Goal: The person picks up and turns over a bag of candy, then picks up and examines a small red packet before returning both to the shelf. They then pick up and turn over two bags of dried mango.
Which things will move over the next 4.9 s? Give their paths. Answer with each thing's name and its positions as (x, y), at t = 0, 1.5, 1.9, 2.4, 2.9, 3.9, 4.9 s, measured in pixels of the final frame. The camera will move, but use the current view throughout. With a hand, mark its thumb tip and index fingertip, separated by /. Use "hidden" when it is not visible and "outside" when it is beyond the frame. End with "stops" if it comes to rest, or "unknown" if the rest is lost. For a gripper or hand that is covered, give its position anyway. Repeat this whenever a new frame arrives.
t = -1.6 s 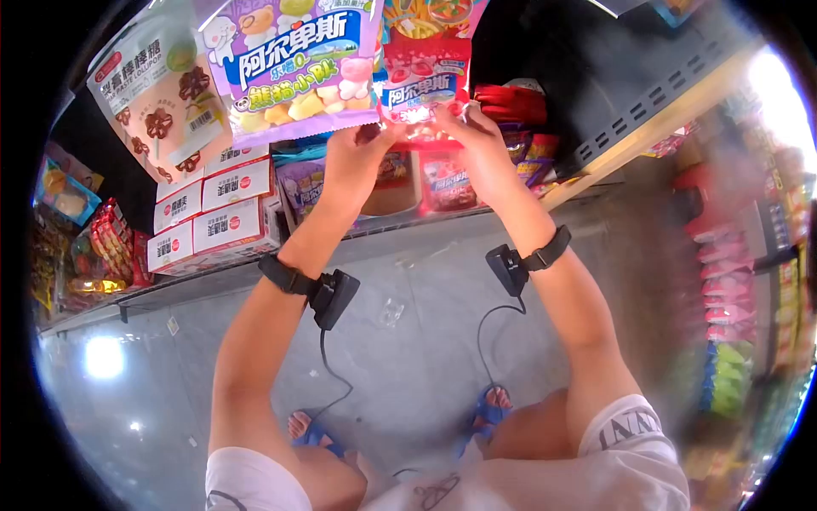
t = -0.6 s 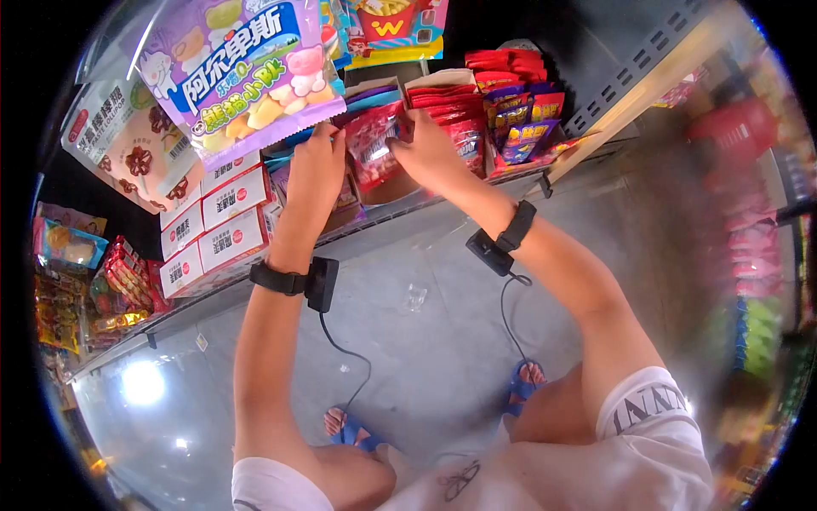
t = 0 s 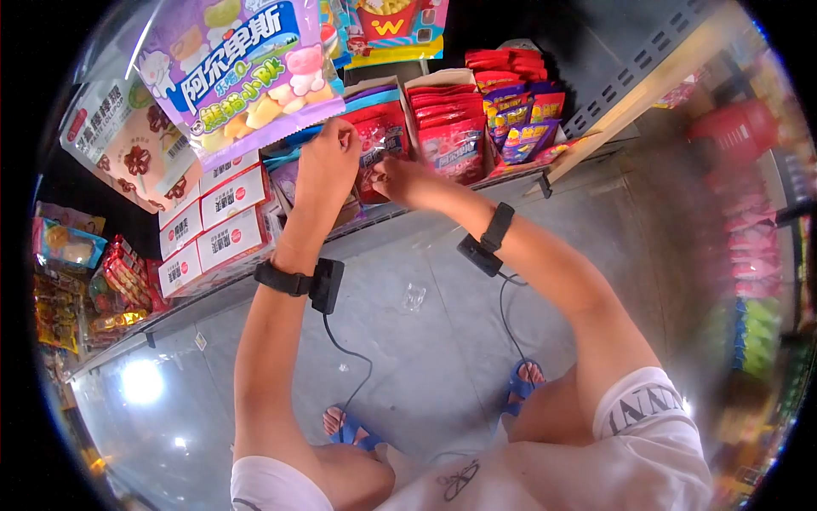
red strawberry candy packet: (380, 148) (366, 171) stops
red strawberry candy packet: (453, 148) (433, 136) (408, 102) (402, 75) (406, 79) (406, 93) (418, 66)
left hand: (355, 135)/(349, 130) (413, 153)/(402, 138) (384, 131)/(382, 130) (399, 123)/(395, 123) (404, 132)/(399, 122) (380, 109)/(386, 111) (400, 116)/(395, 103)
right hand: (376, 183)/(379, 180) (429, 88)/(428, 84) (442, 61)/(465, 32) (417, 90)/(416, 90) (421, 88)/(419, 87) (419, 87)/(415, 88) (438, 66)/(432, 63)

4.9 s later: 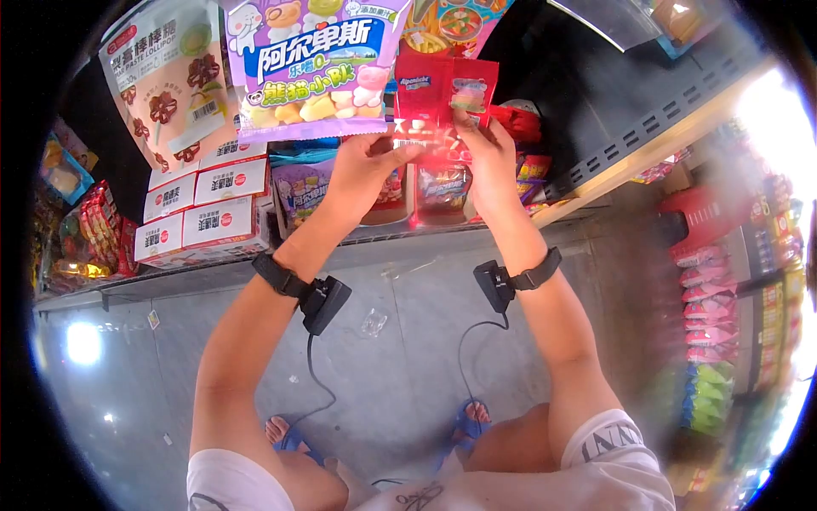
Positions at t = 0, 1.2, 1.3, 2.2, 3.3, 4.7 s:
red strawberry candy packet: (442, 109) (430, 108) (430, 108) (436, 109) (446, 100) (370, 164)
left hand: (416, 149)/(412, 136) (394, 132)/(395, 129) (395, 131)/(394, 129) (412, 140)/(414, 135) (429, 159)/(430, 132) (357, 177)/(346, 161)
right hand: (460, 113)/(454, 109) (432, 133)/(434, 129) (433, 133)/(432, 127) (439, 132)/(442, 124) (461, 117)/(452, 119) (404, 168)/(414, 153)

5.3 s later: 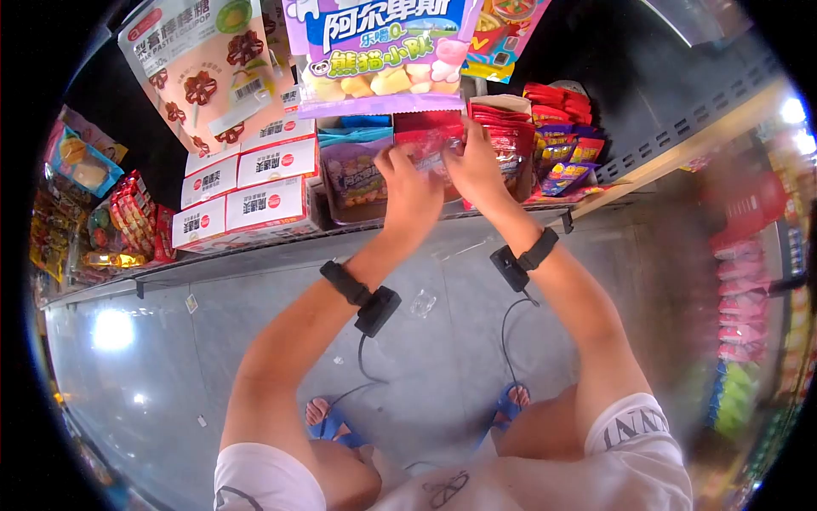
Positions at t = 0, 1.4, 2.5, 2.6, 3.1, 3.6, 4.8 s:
red strawberry candy packet: (430, 152) (468, 176) stops
red cola candy packet: (504, 153) (504, 153) (524, 155) (539, 150) (551, 126) (518, 104) (505, 98)
left hand: (429, 172)/(406, 142) (452, 207)/(437, 207) (462, 171)/(458, 167) (467, 144)/(462, 140) (487, 135)/(484, 127) (465, 121)/(462, 121) (466, 132)/(465, 128)
right hand: (445, 148)/(465, 119) (495, 159)/(501, 146) (512, 131)/(515, 126) (526, 118)/(528, 116) (556, 84)/(528, 82) (488, 134)/(484, 120) (480, 135)/(483, 117)

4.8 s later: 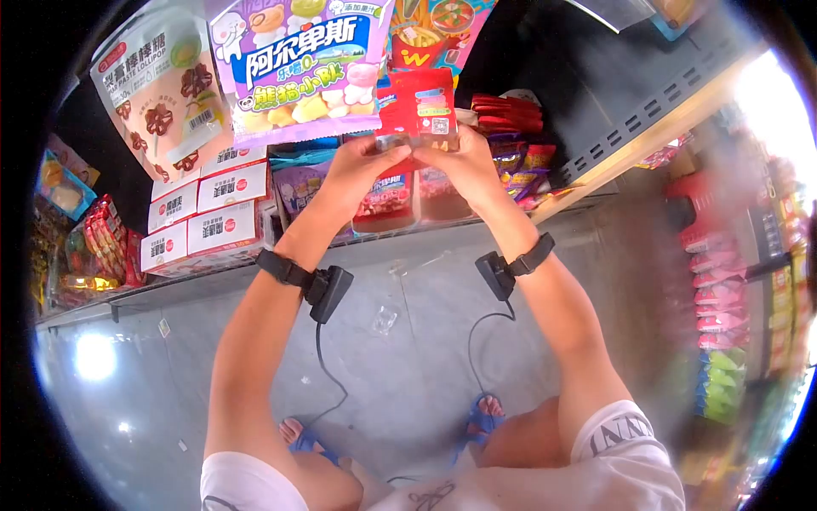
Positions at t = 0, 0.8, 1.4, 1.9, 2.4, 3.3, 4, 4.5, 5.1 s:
red cola candy packet: (416, 112) (417, 113) (423, 104) (417, 99) (454, 111) (414, 112) (418, 119) (394, 158) (382, 194)
left hand: (404, 149)/(405, 144) (397, 137)/(397, 133) (403, 145)/(402, 145) (400, 141)/(394, 136) (439, 162)/(431, 138) (382, 122)/(380, 115) (404, 151)/(401, 142) (370, 149)/(361, 145) (358, 178)/(352, 167)
right hand: (417, 150)/(421, 132) (425, 140)/(424, 129) (428, 134)/(430, 124) (425, 129)/(443, 107) (445, 119)/(439, 117) (435, 141)/(431, 130) (433, 132)/(433, 122) (405, 177)/(409, 155) (408, 190)/(418, 165)

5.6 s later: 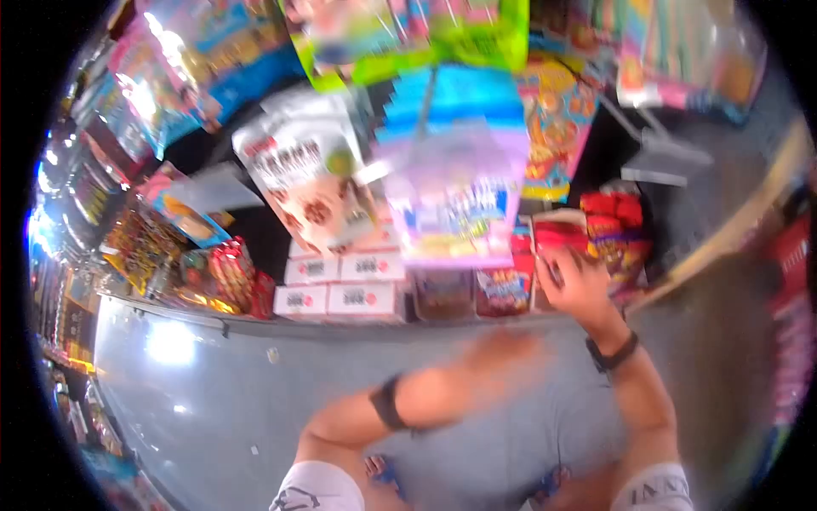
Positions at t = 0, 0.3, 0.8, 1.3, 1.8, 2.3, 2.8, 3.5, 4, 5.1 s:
left hand: (532, 372)/(530, 364) outside unknown
right hand: (541, 261)/(549, 252) (574, 355)/(583, 334) unknown

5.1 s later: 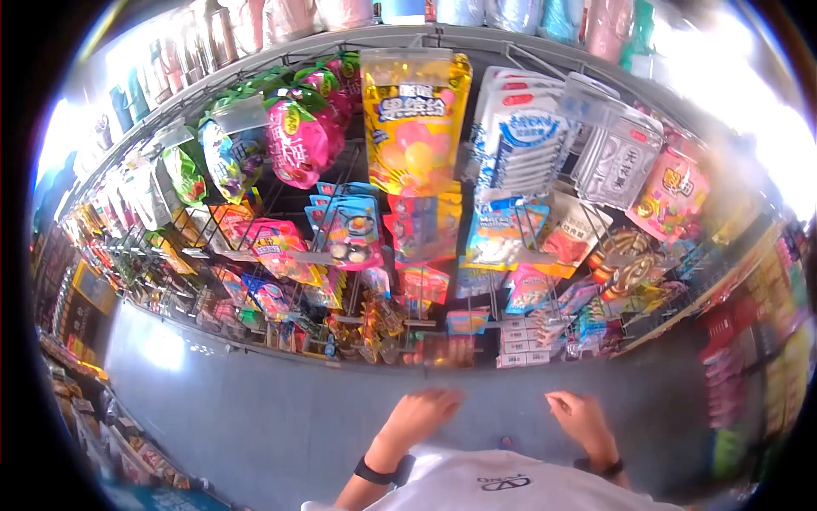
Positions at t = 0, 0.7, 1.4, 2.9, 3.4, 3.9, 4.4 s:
left hand: (454, 405)/(456, 397) (438, 392)/(439, 381) (399, 391)/(397, 377) outside outside (212, 502)/(212, 495) (223, 504)/(223, 497)
right hand: (553, 402)/(551, 398) (517, 397)/(518, 393) (464, 367)/(454, 359) unknown

